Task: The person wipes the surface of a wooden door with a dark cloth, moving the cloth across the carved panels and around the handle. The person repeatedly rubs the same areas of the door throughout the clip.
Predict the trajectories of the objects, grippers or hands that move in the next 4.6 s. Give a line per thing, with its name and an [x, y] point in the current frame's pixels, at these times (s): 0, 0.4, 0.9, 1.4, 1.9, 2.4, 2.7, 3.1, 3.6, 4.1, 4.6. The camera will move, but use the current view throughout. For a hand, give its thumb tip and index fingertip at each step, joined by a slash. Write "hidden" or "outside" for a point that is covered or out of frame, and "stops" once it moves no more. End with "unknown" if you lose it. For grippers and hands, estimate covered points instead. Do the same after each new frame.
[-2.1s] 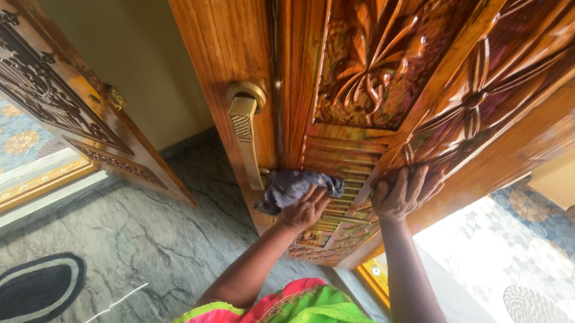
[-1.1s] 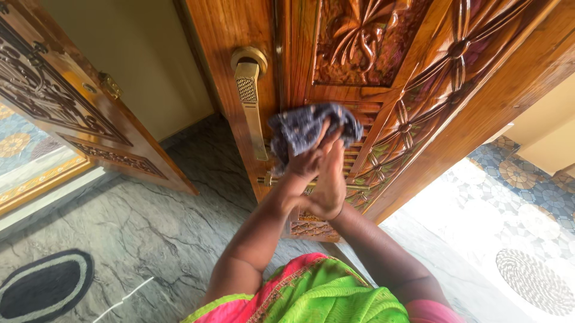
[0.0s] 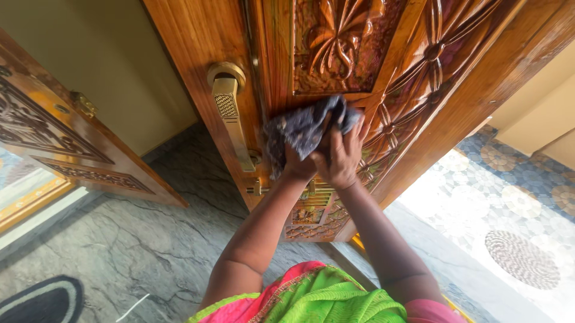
dark blue-gray cloth: [307, 128] [308, 176] [345, 115] [338, 152] [338, 165] [383, 79] [370, 131] [360, 180] [432, 105] [425, 138] [383, 196]
left hand: [338, 145]/[336, 120] [327, 190]/[328, 172] [331, 114]/[334, 92] [317, 150]/[327, 135] [316, 182]/[320, 165] [313, 148]/[306, 127] [313, 148]/[306, 127] [313, 146]/[306, 127] [311, 160]/[307, 144] [309, 164]/[306, 148] [308, 164]/[305, 149]
right hand: [314, 154]/[338, 124] [311, 192]/[327, 170] [351, 101]/[382, 79] [325, 153]/[334, 138] [328, 171]/[346, 155] [387, 66]/[428, 20] [366, 120]/[382, 96] [368, 167]/[363, 157] [426, 86]/[474, 65] [437, 109]/[474, 104] [393, 170]/[426, 173]

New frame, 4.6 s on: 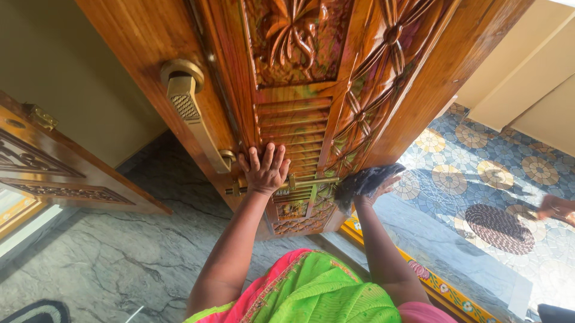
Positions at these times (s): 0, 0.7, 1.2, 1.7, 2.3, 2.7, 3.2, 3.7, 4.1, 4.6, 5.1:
dark blue-gray cloth: [366, 184] [358, 80] [322, 163] [289, 78] [278, 159] [296, 176] [278, 131] [278, 147] [283, 179] [278, 91] [308, 148]
left hand: [288, 161]/[282, 146] [285, 167]/[281, 150] [307, 207]/[308, 191] [291, 180]/[287, 166] [287, 189]/[264, 172] [296, 192]/[272, 177] [307, 140]/[271, 114] [295, 142]/[273, 121] [299, 181]/[285, 165] [321, 109]/[296, 77] [336, 156]/[331, 134]
right hand: [373, 158]/[404, 157] [336, 69]/[369, 39] [303, 175]/[319, 153] [276, 80]/[277, 29] [257, 169]/[251, 150] [287, 203]/[279, 186] [334, 145]/[354, 124] [336, 146]/[361, 125] [336, 142]/[359, 121] [336, 141]/[359, 119] [337, 147]/[362, 125]

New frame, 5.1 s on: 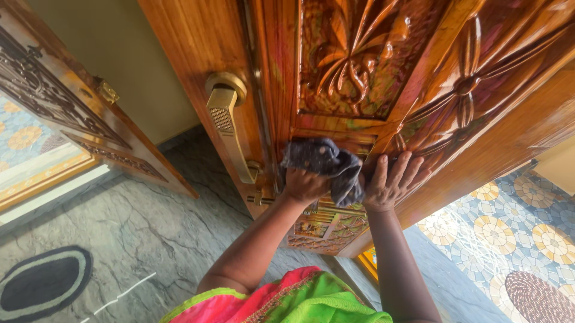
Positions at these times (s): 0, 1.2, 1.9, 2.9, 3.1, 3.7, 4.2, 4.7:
dark blue-gray cloth: [325, 166] [356, 109] [320, 189] [372, 166] [384, 113] [307, 191] [375, 126] [351, 161]
left hand: [352, 180]/[351, 158] [382, 130]/[374, 87] [316, 203]/[324, 197] [339, 184]/[338, 132] [315, 133]/[302, 83] [310, 109]/[303, 76] [304, 125]/[299, 96] [299, 134]/[293, 110]
right hand: [356, 172]/[385, 156] [356, 172]/[381, 155] [364, 164]/[378, 147] [368, 176]/[391, 168] [382, 118]/[393, 93] [304, 202]/[291, 189] [382, 108]/[378, 103] [343, 170]/[330, 160]

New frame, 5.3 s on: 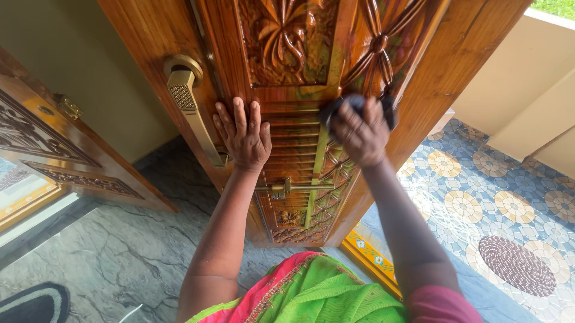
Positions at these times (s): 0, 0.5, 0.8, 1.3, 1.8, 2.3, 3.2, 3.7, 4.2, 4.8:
dark blue-gray cloth: [355, 111] [357, 120] [341, 180] [394, 60] [297, 159] [271, 121] [260, 174] [273, 60] [281, 158] [271, 106]
left hand: [266, 123]/[255, 102] [271, 141]/[259, 122] [272, 143]/[261, 124] [270, 151]/[260, 135] [260, 189]/[254, 171] [251, 190]/[247, 173] [240, 190]/[229, 177] [247, 188]/[240, 171] [252, 181]/[245, 165] [249, 190]/[246, 172]
right hand: [333, 124]/[330, 119] [346, 129]/[341, 128] [334, 189]/[327, 187] [363, 77]/[364, 69] [292, 172]/[281, 165] [257, 132]/[254, 129] [250, 189]/[241, 181] [269, 73]/[263, 79] [268, 172]/[258, 168] [259, 113]/[251, 110]

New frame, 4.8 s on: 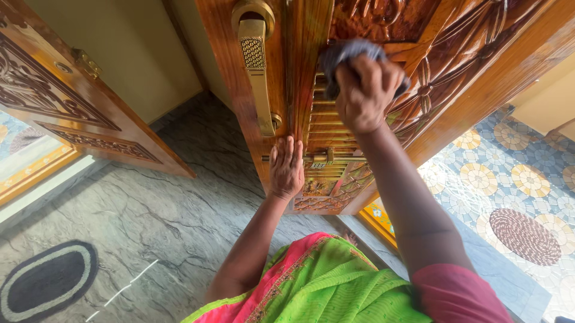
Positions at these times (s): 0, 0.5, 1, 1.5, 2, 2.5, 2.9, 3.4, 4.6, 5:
dark blue-gray cloth: [358, 65] [315, 132] [356, 97] [373, 100] [353, 144] [434, 14] [365, 135] [391, 105] [462, 25] [399, 64]
left hand: [299, 160]/[297, 140] [298, 164]/[294, 149] [298, 164]/[296, 145] [318, 138]/[314, 121] [320, 138]/[314, 120] [317, 136]/[314, 122] [317, 134]/[314, 119] [316, 140]/[312, 125] [317, 137]/[313, 121] [318, 159]/[311, 137]
right hand: [341, 72]/[333, 68] [298, 146]/[290, 136] [337, 99]/[332, 102] [356, 109]/[348, 106] [338, 159]/[330, 152] [434, 36]/[440, 21] [358, 145]/[352, 139] [387, 106]/[380, 110] [445, 37]/[457, 31] [379, 69]/[376, 72]

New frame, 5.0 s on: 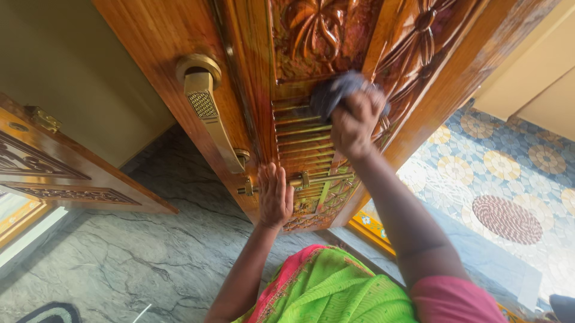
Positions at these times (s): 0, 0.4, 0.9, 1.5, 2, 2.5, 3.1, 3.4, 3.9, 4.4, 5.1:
dark blue-gray cloth: [343, 96] [309, 173] [295, 190] [271, 104] [288, 164] [287, 80] [288, 170] [286, 125] [285, 144] [293, 144] [301, 163]
left hand: [291, 186]/[280, 167] [306, 201]/[306, 189] [311, 211]/[283, 188] [263, 99]/[265, 85] [298, 172]/[297, 158] [294, 99]/[290, 79] [291, 175]/[284, 161] [289, 134]/[280, 115] [293, 152]/[285, 137] [297, 151]/[292, 132] [306, 170]/[305, 157]
right hand: [326, 103]/[323, 106] [308, 188]/[301, 180] [303, 198]/[298, 190] [337, 125]/[344, 106] [322, 135]/[333, 113] [321, 138]/[329, 116] [320, 139]/[329, 117] [320, 139]/[328, 116] [320, 141]/[330, 119] stops

